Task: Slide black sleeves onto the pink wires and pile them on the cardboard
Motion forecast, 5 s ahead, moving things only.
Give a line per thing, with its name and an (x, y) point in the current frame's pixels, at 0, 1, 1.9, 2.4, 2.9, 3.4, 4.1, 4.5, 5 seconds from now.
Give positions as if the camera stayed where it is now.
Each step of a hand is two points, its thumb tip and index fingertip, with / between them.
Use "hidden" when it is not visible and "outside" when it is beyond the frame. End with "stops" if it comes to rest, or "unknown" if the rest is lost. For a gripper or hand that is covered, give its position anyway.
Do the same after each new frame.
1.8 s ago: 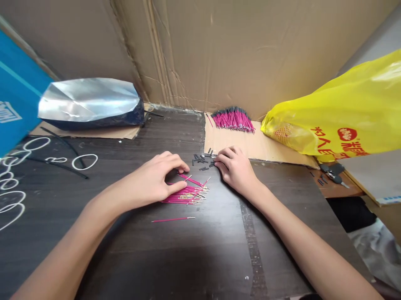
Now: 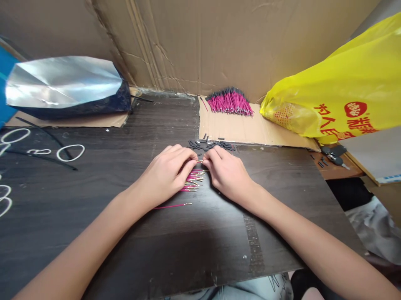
small bunch of pink wires: (196, 163) (187, 154) (187, 154) (187, 156) (189, 158) (188, 156) (189, 158) stops
left hand: (196, 162)/(196, 165) (190, 154)/(189, 161) (188, 153)/(188, 159) (188, 154)/(190, 159) (192, 157)/(191, 163) (191, 155)/(190, 162) (191, 157)/(191, 165) stops
right hand: (205, 162)/(205, 162) (216, 155)/(211, 153) (201, 161)/(202, 160) (199, 156)/(199, 157) (205, 154)/(202, 157) (204, 155)/(199, 152) stops

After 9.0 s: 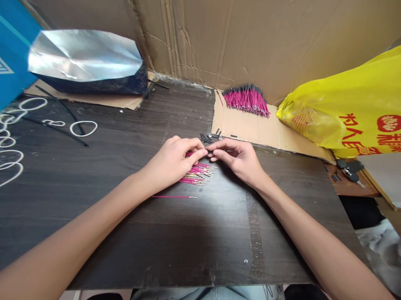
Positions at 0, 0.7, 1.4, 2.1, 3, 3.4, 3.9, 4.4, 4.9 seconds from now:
small bunch of pink wires: (198, 152) (199, 150) (198, 155) (198, 155) (204, 143) (210, 145) (211, 157) (212, 171) (215, 167)
small bunch of black sleeves: (210, 152) (213, 149) (212, 153) (212, 153) (216, 138) (221, 138) (218, 140) (211, 150) (212, 147)
left hand: (207, 153)/(205, 158) (206, 151)/(205, 154) (208, 154)/(202, 164) (210, 154)/(202, 166) (210, 146)/(206, 159) (213, 153)/(208, 167) (215, 152)/(211, 165) (211, 150)/(217, 149) (212, 151)/(215, 146)
right hand: (211, 153)/(209, 152) (214, 151)/(213, 149) (216, 153)/(212, 152) (216, 150)/(213, 155) (213, 151)/(213, 145) (211, 147)/(212, 152) (215, 145)/(220, 156) (208, 160)/(217, 167) (209, 154)/(212, 162)

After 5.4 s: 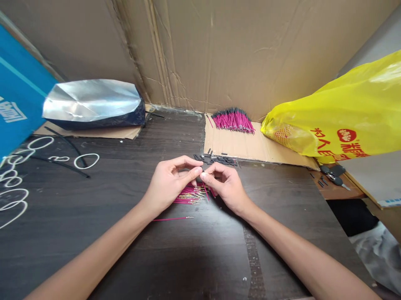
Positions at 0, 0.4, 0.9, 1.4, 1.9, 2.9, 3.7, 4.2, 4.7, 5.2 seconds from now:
small bunch of pink wires: (207, 187) (205, 182) (199, 173) (196, 172) (209, 157) (231, 121) hidden hidden hidden hidden
small bunch of black sleeves: (202, 171) (201, 170) (194, 164) (191, 162) (206, 147) (229, 113) hidden hidden hidden hidden
small bunch of pink wires: hidden hidden hidden hidden hidden hidden hidden (188, 185) (193, 183) (193, 177)
left hand: (205, 170)/(203, 167) (205, 170)/(203, 167) (198, 164)/(195, 162) (195, 161)/(192, 161) (191, 159)/(192, 146) (186, 165)/(196, 167) (189, 174)/(196, 172) (193, 189)/(196, 186) (198, 183)/(191, 186) (199, 177)/(196, 182)
right hand: (200, 178)/(204, 183) (202, 174)/(202, 182) (199, 177)/(199, 184) (196, 181)/(196, 183) (208, 161)/(210, 166) (229, 120)/(230, 118) (221, 155)/(223, 152) (217, 167)/(215, 165) (220, 165)/(218, 166) (223, 165)/(222, 166)

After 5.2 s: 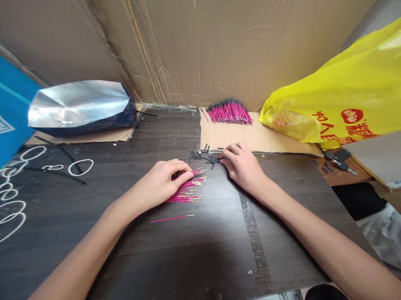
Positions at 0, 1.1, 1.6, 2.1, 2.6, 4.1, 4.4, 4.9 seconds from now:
small bunch of pink wires: (190, 175) (194, 178) (197, 179) (198, 181) (198, 181) (197, 183) stops
left hand: (197, 174)/(194, 180) (201, 178)/(196, 186) (202, 181)/(198, 186) (204, 180)/(199, 187) (203, 182)/(200, 189) (202, 183)/(199, 189) (201, 182)/(197, 191) (201, 182)/(194, 194)
right hand: (221, 160)/(220, 161) (212, 174)/(212, 175) (211, 177)/(209, 177) (212, 175)/(211, 178) (212, 176)/(210, 178) (213, 177)/(212, 178) stops

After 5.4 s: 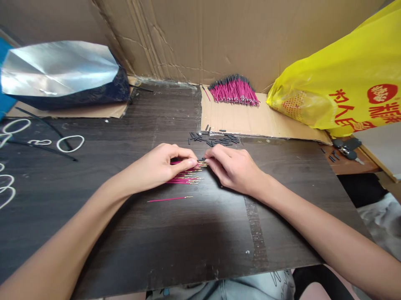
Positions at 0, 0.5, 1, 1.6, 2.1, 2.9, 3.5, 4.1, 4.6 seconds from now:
left hand: (200, 164)/(196, 173) (197, 164)/(200, 166) (198, 165)/(190, 174) (201, 164)/(195, 172) (204, 165)/(199, 171) (201, 163)/(196, 169) (204, 167)/(198, 171) (204, 160)/(197, 167) (202, 158)/(196, 165)
right hand: (209, 163)/(207, 163) (210, 163)/(207, 164) (210, 163)/(205, 164) (208, 161)/(209, 158) (208, 162)/(209, 161) (210, 162)/(211, 161) (207, 176)/(214, 168) (215, 160)/(218, 153) (214, 158)/(219, 152)

